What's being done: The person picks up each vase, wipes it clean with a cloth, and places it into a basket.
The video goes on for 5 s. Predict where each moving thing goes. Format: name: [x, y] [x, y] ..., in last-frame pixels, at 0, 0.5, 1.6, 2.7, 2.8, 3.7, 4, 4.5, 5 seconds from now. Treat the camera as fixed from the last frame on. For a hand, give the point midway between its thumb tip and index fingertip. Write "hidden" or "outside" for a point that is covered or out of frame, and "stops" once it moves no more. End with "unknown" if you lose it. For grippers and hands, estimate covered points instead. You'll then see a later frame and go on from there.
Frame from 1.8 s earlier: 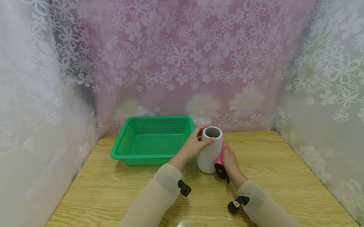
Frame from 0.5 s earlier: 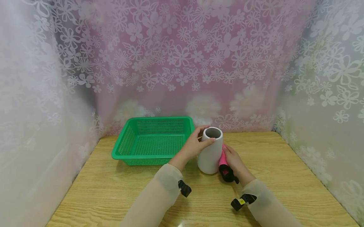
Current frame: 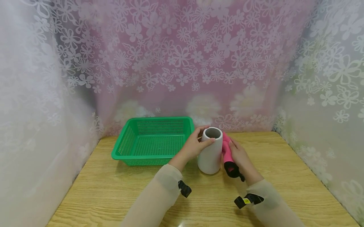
pink and black cloth: [229, 158] [232, 149] [224, 139] [221, 138] [221, 139] [221, 145] [221, 148] [221, 156] [220, 160]
right hand: [233, 139] [239, 129] [231, 126] [228, 126] [229, 127] [230, 132] [230, 134] [229, 138] [229, 141]

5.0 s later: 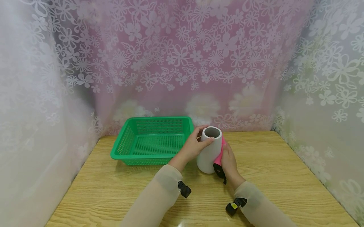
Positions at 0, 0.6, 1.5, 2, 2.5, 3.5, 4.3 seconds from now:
pink and black cloth: [220, 159] [220, 161] [222, 164] [226, 163] [231, 155] [231, 140] [225, 136]
right hand: [228, 141] [228, 143] [226, 145] [230, 145] [237, 137] [240, 121] [235, 120]

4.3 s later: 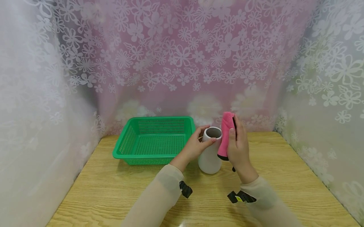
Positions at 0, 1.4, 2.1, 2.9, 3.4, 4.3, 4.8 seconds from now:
pink and black cloth: [226, 136] [222, 138] [222, 141] [222, 152] [222, 158] [223, 165] [224, 165]
right hand: [236, 121] [230, 125] [231, 128] [230, 136] [231, 142] [229, 146] [228, 146]

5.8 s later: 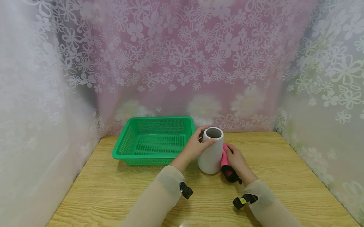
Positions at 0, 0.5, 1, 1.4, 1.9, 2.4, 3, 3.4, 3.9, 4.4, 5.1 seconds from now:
pink and black cloth: [227, 165] [230, 160] [238, 155] [246, 150] [254, 146] [255, 147] [255, 154] [253, 156] [254, 158] stops
right hand: [229, 145] [234, 142] [242, 136] [250, 132] [257, 130] [256, 132] [256, 142] [252, 145] [249, 148] [248, 149] [249, 151]

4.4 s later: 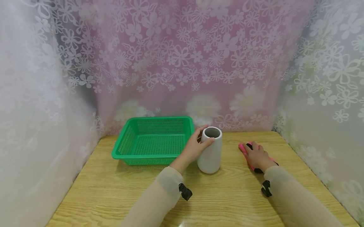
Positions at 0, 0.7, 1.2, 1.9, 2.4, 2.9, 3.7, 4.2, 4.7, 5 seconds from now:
white ceramic vase: [210, 150] [211, 150] [211, 151] [215, 152] [217, 153] [217, 154] [215, 149] [200, 141] [183, 136] [172, 133]
left hand: [215, 131] [215, 138] [215, 142] [220, 145] [222, 147] [222, 148] [219, 143] [202, 136] [184, 133] [174, 129]
right hand: [247, 148] [247, 150] [247, 151] [248, 151] [249, 150] [249, 151] [244, 147] [235, 146] [224, 141] [217, 140]

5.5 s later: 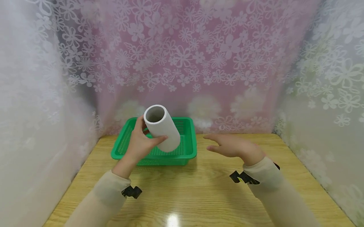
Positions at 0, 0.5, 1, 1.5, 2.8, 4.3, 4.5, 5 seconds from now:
white ceramic vase: [163, 129] [154, 127] [150, 127] [149, 127] [150, 129] [152, 140] [153, 140] [154, 142]
left hand: [163, 125] [156, 123] [154, 124] [154, 125] [159, 128] [168, 139] stops
right hand: [208, 142] [200, 142] [190, 146] [183, 148] [181, 151] stops

